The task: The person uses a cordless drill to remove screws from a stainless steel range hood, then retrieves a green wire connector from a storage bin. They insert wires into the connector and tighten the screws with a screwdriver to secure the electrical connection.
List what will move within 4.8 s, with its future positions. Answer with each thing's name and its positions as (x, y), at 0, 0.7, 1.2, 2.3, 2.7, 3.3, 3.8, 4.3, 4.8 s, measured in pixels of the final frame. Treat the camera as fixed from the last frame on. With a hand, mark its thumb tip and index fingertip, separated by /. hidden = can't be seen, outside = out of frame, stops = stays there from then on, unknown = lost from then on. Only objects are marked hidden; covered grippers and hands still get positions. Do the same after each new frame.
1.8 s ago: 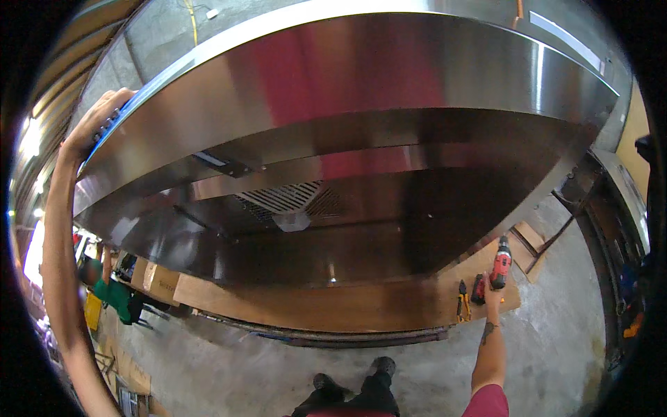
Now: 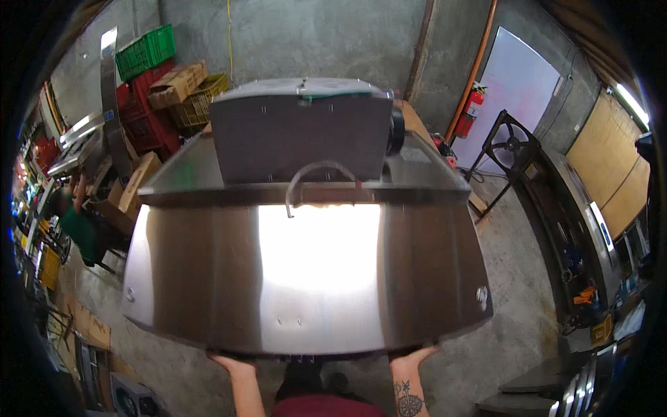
stainless steel range hood: (307, 208) (314, 178) (314, 147) (277, 146) stops
left hand: (201, 337)/(218, 318) (225, 278)/(239, 274) (237, 229)/(248, 231) (205, 272)/(213, 276) (151, 264)/(157, 267) (141, 285)/(144, 290) (168, 217)/(172, 219) (186, 203)/(185, 198) (178, 199)/(179, 189)
right hand: (445, 339)/(423, 325) (398, 293)/(385, 283) (370, 255)/(359, 252) (311, 272)/(317, 277) (184, 247)/(188, 250) (189, 247)/(195, 250) (225, 293)/(230, 296) (264, 281)/(266, 280) (268, 249)/(269, 245)

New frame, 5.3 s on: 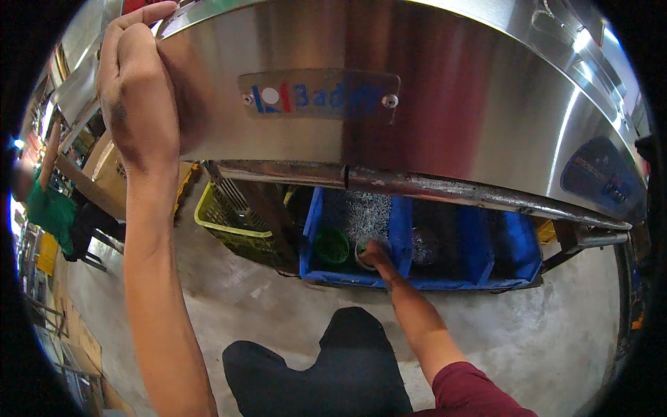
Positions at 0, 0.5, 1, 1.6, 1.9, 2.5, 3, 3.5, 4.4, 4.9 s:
left hand: (130, 38)/(164, 7) (124, 40)/(158, 10) (124, 40)/(157, 23) (133, 45)/(153, 37) (269, 347)/(262, 316) unknown
right hand: (361, 256)/(367, 247) (338, 245)/(342, 241) (325, 246)/(324, 245) (329, 243)/(333, 247) (292, 326)/(299, 331) unknown

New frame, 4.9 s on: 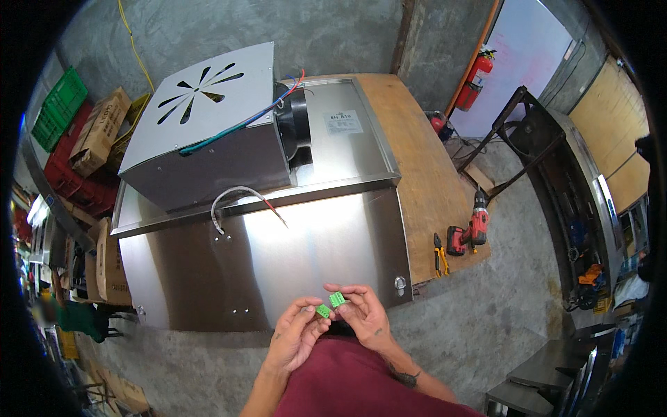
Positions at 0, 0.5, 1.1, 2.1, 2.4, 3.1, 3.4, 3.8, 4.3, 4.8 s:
green wire connector half: (324, 311) (339, 318) (339, 323) (339, 322) (333, 333) (320, 304) (344, 234) (368, 162) (356, 161) (356, 161)
green wire connector half: (338, 299) (348, 312) (345, 320) (339, 313) (332, 323) (326, 305) (346, 228) (370, 158) (360, 156) (360, 156)
gray cable with exposed wires: (236, 189) (236, 189) (236, 189) (236, 189) (236, 189) (236, 189) (236, 189) (236, 189) (245, 201) (243, 235)
left hand: (310, 310)/(317, 299) (334, 325)/(331, 313) (335, 328)/(331, 318) (334, 340)/(318, 305) (342, 357)/(330, 303) (315, 328)/(305, 289) (285, 311)/(279, 284) (253, 247)/(255, 232) (242, 210)/(245, 202) (284, 241)/(284, 239)
right hand: (341, 307)/(340, 290) (351, 315)/(343, 301) (349, 321)/(339, 308) (328, 327)/(329, 305) (319, 341)/(319, 318) (345, 300)/(312, 300) (333, 237)/(342, 226) (356, 166)/(373, 155) (429, 267)/(438, 263) (434, 262)/(444, 254)

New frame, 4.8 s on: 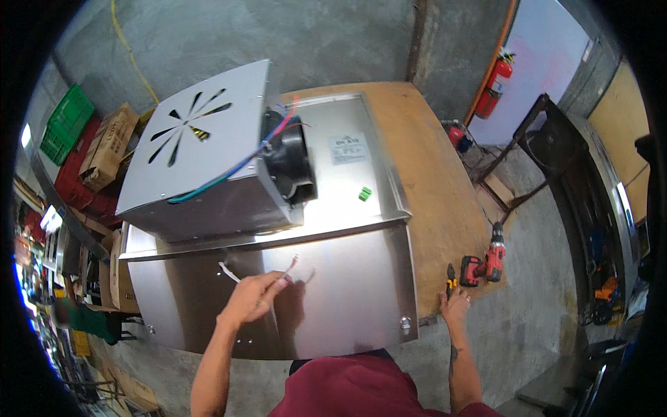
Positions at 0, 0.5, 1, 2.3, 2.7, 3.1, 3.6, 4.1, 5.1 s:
green wire connector half: (363, 197) (363, 197) (363, 197) (363, 197) (363, 197) (363, 197) (363, 197) (367, 197) (284, 269)
green wire connector half: (366, 191) (366, 191) (366, 191) (366, 191) (366, 191) (366, 191) (366, 191) (368, 193) (291, 270)
gray cable with exposed wires: (240, 280) (218, 294) (211, 292) (222, 284) (223, 291) (227, 295) (220, 287) (216, 285) (214, 288)
left hand: (283, 285)/(285, 281) (264, 297)/(270, 295) (259, 290)/(266, 290) (273, 276)/(275, 277) (280, 295)/(280, 287) (284, 306)/(284, 297) (276, 302)/(278, 297) (264, 281)/(266, 280) (260, 282)/(262, 275)
right hand: (445, 291)/(456, 283) (264, 283)/(265, 279) (272, 281)/(271, 279) (289, 281)/(286, 265) (293, 293)/(294, 288) (307, 294)/(301, 306) (294, 302)/(295, 305) (366, 198)/(367, 183) (287, 278)/(280, 265)

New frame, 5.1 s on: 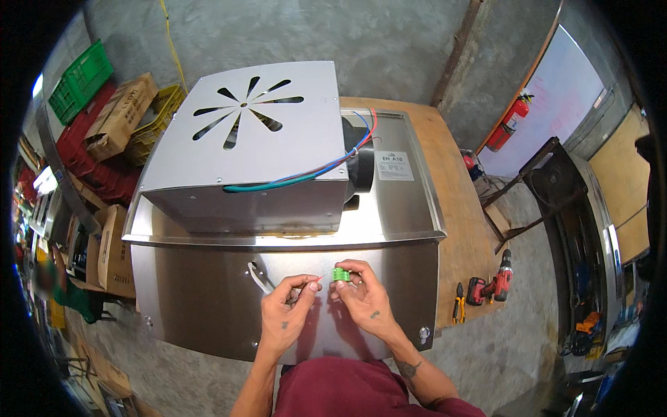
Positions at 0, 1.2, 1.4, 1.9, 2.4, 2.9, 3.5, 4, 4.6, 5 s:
green wire connector half: (338, 274) (349, 286) (350, 286) (351, 286) (342, 275) (341, 272) (340, 276) (341, 275) (349, 266) (342, 265)
green wire connector half: (346, 276) (351, 293) (353, 293) (354, 293) (351, 274) (350, 272) (347, 276) (348, 273) (355, 267) (352, 264)
gray cable with exposed wires: (267, 289) (263, 283) (263, 281) (262, 280) (264, 282) (264, 281) (266, 277) stops
right hand: (340, 284)/(335, 270) (325, 285)/(329, 278) (326, 284)/(331, 274) (330, 284)/(333, 273) (343, 276)/(336, 269) (346, 272)/(339, 264) (328, 286)/(323, 277) (327, 280)/(324, 272) (334, 280)/(330, 265) (351, 269)/(351, 253)

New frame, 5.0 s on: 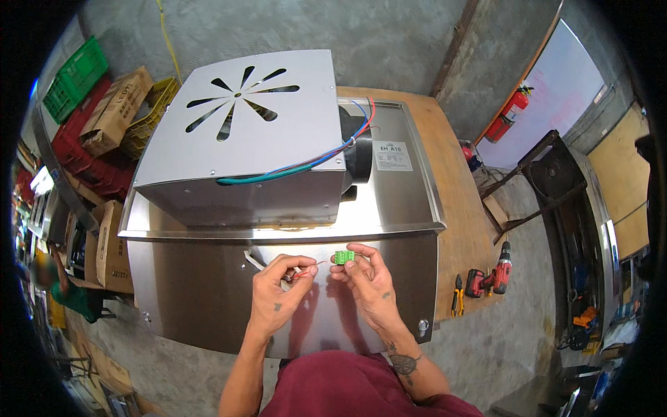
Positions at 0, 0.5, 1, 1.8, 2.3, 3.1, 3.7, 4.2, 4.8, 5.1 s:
green wire connector half: (340, 257) (334, 260) (331, 261) (329, 264) (328, 265) (333, 258) (358, 277) (361, 250) (382, 210) (385, 209)
green wire connector half: (349, 256) (344, 259) (341, 259) (339, 262) (339, 261) (339, 261) (364, 279) (364, 256) (382, 205) (384, 203)
gray cable with exposed wires: (261, 267) (263, 270) (262, 270) (262, 269) (264, 270) (261, 269) (290, 244) stops
small yellow screwdriver: hidden hidden hidden hidden hidden hidden hidden hidden (484, 313) (455, 222)
left hand: (312, 271)/(311, 262) (317, 274)/(313, 265) (317, 274)/(315, 266) (318, 279)/(316, 269) (318, 278)/(316, 268) (317, 275)/(309, 267) (363, 283)/(359, 268) (369, 264)/(360, 248) (385, 217)/(378, 201) (385, 216)/(379, 201)
right hand: (349, 261)/(348, 246) (343, 266)/(341, 249) (340, 267)/(338, 250) (336, 269)/(335, 252) (336, 270)/(335, 253) (345, 261)/(328, 252) (380, 283)/(374, 270) (487, 296)/(495, 292) (476, 324)/(482, 320) (452, 224)/(458, 213)

